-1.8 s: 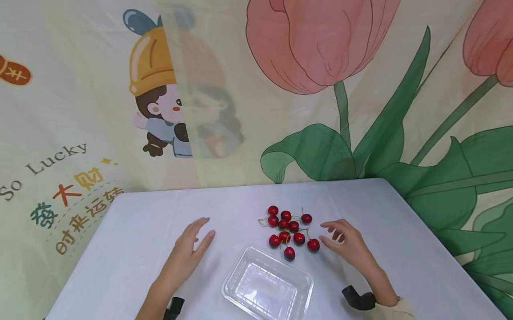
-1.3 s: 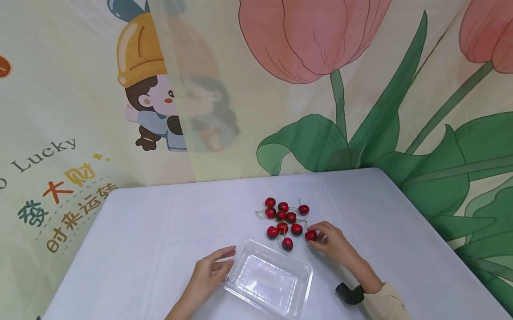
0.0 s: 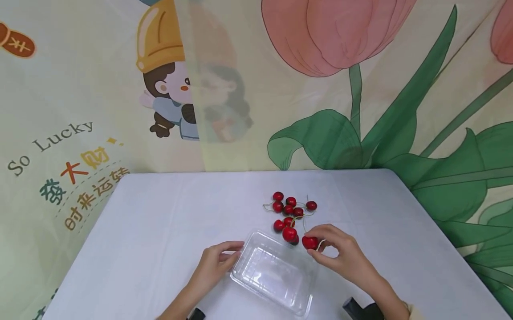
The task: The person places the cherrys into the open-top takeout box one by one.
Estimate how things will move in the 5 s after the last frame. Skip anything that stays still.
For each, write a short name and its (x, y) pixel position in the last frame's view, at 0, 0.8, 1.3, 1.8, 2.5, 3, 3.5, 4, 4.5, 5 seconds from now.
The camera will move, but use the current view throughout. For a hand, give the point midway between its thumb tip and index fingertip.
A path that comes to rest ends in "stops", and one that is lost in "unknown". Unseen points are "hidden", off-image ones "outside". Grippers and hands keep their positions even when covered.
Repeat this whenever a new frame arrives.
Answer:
pair of red cherries with joined stems: (300, 238) (268, 276) (267, 281) stops
pair of red cherries with joined stems: (285, 232) (285, 232) (285, 232) (285, 232) (285, 232) (286, 232) (288, 232) (297, 228) (292, 232) (273, 257)
right hand: (304, 247) (271, 285) (269, 297) (269, 297) (297, 241) (294, 243) (294, 242) (302, 239) (299, 245) (280, 272)

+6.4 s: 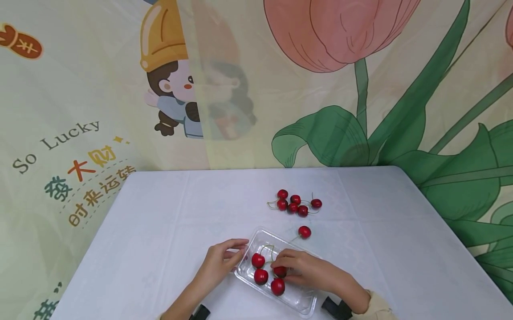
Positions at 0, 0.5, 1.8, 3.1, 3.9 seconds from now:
single red cherry: (305, 232) (305, 232) (305, 233) (273, 255) (271, 264)
right hand: (276, 278) (292, 257) (303, 237) (270, 261) (267, 271)

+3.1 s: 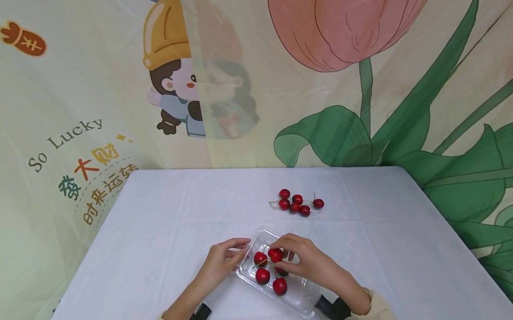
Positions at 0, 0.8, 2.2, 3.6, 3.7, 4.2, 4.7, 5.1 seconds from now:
single red cherry: (275, 255) (273, 264) stops
single dark red cherry: (318, 204) (318, 204) (317, 204) (316, 223) (310, 236) (293, 278) stops
right hand: (272, 260) (268, 271) (318, 206) (314, 225) (309, 239) (289, 287) (290, 291) (293, 273)

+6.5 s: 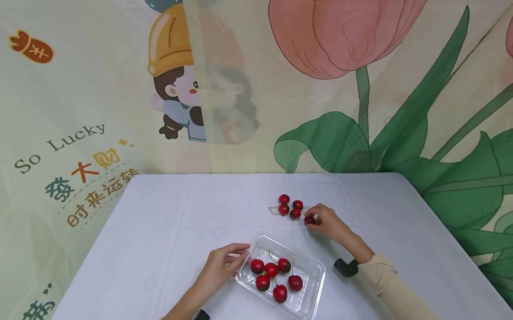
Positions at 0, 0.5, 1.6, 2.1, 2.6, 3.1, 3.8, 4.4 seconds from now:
single dark red cherry: (309, 220) (312, 220) (286, 278) stops
right hand: (305, 223) (308, 224) (281, 287) (282, 278) (307, 215) (298, 205) (298, 210) (303, 210)

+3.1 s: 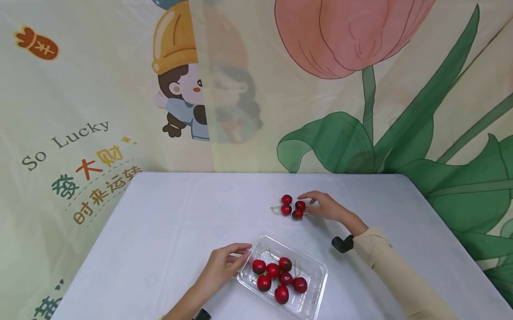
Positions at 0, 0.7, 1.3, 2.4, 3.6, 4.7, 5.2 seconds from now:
pair of red cherries with joined stems: (299, 210) (300, 212) (303, 219) (280, 268) (273, 264) stops
right hand: (301, 205) (300, 211) (306, 211) (277, 261) (282, 217) (287, 201) (294, 205)

